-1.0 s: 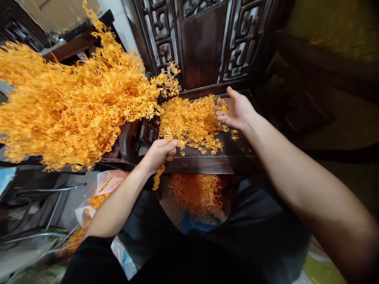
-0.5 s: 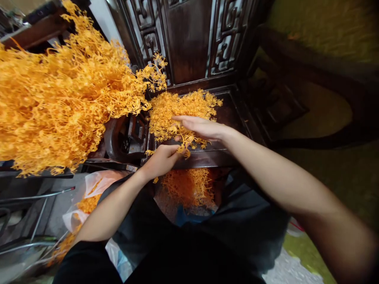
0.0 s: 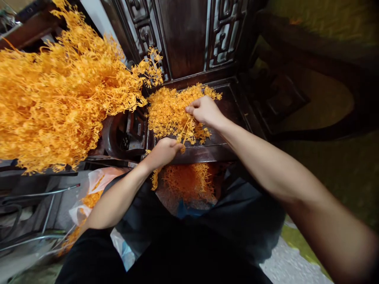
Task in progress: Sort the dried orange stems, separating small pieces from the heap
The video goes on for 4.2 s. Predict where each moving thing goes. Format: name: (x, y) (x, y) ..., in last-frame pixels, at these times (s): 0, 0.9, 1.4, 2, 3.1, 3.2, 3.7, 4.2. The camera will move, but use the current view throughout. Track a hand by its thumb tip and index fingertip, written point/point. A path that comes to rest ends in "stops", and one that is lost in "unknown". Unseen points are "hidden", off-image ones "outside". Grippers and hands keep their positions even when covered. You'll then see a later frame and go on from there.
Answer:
dried orange stem: (180, 142) (174, 142) (178, 149) (160, 153) (170, 145) stops
left hand: (186, 145)/(175, 155) (178, 141)/(171, 151) (186, 146)/(180, 156) (169, 125)/(167, 137) (181, 131)/(171, 127) (182, 136)/(173, 132) (189, 159)/(176, 150) (190, 162)/(180, 149)
right hand: (184, 110)/(189, 117) (175, 110)/(172, 107) (194, 91)/(199, 96) (188, 107)/(192, 102) (205, 100)/(209, 96) (205, 102)/(209, 95) (202, 102)/(201, 92) (173, 146)/(173, 138)

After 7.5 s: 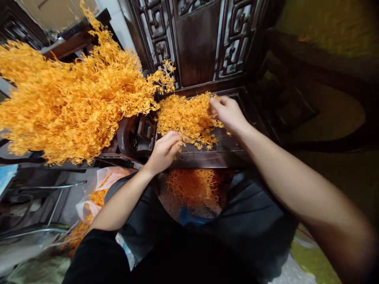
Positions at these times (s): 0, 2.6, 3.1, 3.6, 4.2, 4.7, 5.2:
dried orange stem: (180, 143) (183, 150) (180, 149) (184, 145) (178, 147) (182, 148) (182, 150)
left hand: (184, 144)/(190, 143) (185, 144)/(175, 153) (183, 141)/(175, 149) (184, 137)/(177, 145) (181, 140)/(172, 149) (185, 148)/(178, 156) (185, 152)/(178, 158)
right hand: (202, 102)/(201, 118) (193, 113)/(202, 130) unknown

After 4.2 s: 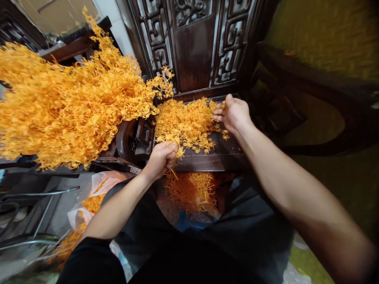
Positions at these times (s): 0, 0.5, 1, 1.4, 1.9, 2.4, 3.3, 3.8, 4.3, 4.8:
dried orange stem: (178, 151) (182, 151) (182, 154) (180, 157) (181, 154) (185, 155) (188, 157) (190, 156) (198, 149) (195, 150)
left hand: (181, 144)/(172, 153) (185, 152)/(177, 159) (185, 155)/(178, 162) (182, 158)/(175, 163) (183, 153)/(176, 163) (186, 155)/(180, 163) (191, 157)/(184, 167) (192, 157)/(187, 167) (198, 153)/(195, 162) (197, 154)/(194, 163)
right hand: (222, 89)/(221, 104) (191, 144)/(184, 136) (193, 141)/(204, 142) (224, 104)/(226, 108) (191, 118)/(190, 103) (183, 145)/(184, 147) (200, 112)/(208, 112) (199, 118)/(200, 108) (193, 119)/(190, 119) (190, 125)/(189, 124)

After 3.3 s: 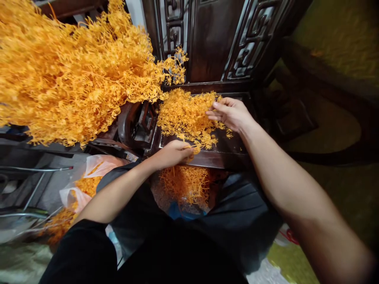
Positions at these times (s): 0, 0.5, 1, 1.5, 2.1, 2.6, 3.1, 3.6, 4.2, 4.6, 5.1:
dried orange stem: (192, 149) (194, 148) (204, 142) (200, 143) (188, 144) (171, 124) (189, 130) (179, 109) (193, 154) (195, 159) (187, 146)
left hand: (196, 149)/(188, 158) (197, 149)/(190, 159) (203, 146)/(199, 155) (202, 147)/(197, 156) (192, 146)/(187, 155) (187, 125)/(175, 121) (192, 134)/(189, 129) (186, 129)/(184, 123) (185, 167)/(186, 164) (187, 179)/(185, 173) (197, 152)/(187, 153)
right hand: (211, 103)/(219, 105) (207, 111)/(209, 101) (199, 111)/(197, 111) (195, 118)/(195, 117) (198, 111)/(204, 97) (191, 127)/(195, 124) (195, 135)/(200, 139) (214, 142)/(216, 141) (188, 142)/(186, 139) (216, 101)/(225, 101) (209, 113)/(209, 116)

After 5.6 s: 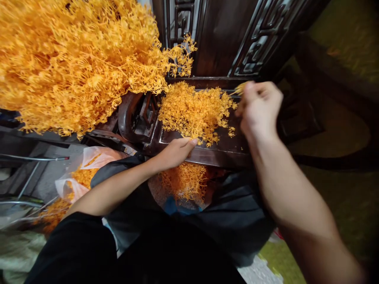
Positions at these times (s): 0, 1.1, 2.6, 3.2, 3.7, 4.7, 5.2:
dried orange stem: (193, 142) (186, 136) (192, 140) (184, 147) (186, 184) hidden hidden
left hand: (198, 141)/(188, 154) (182, 130)/(171, 143) (204, 155)/(184, 148) (190, 167)/(196, 142) (196, 182)/(191, 182) (107, 93)/(113, 85) (110, 94)/(115, 85)
right hand: (206, 106)/(207, 91) (190, 124)/(188, 132) (203, 122)/(206, 132) (223, 101)/(227, 97) (238, 81)/(221, 87) (93, 60)/(94, 64) unknown

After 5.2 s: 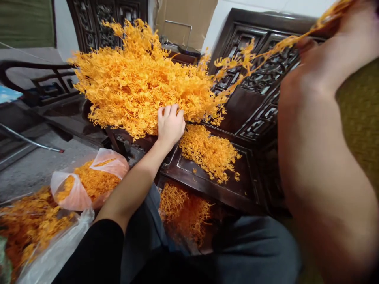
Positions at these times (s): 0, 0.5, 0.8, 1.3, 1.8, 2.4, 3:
long branched dried orange stem: hidden (310, 136) (247, 150) (227, 164) (212, 166) (205, 162) (216, 177)
left hand: (183, 118)/(185, 113) (200, 126)/(205, 120) (242, 171)/(240, 154) (236, 156)/(231, 160) (225, 156)/(219, 160) (218, 148)/(213, 151) (226, 170)/(222, 173)

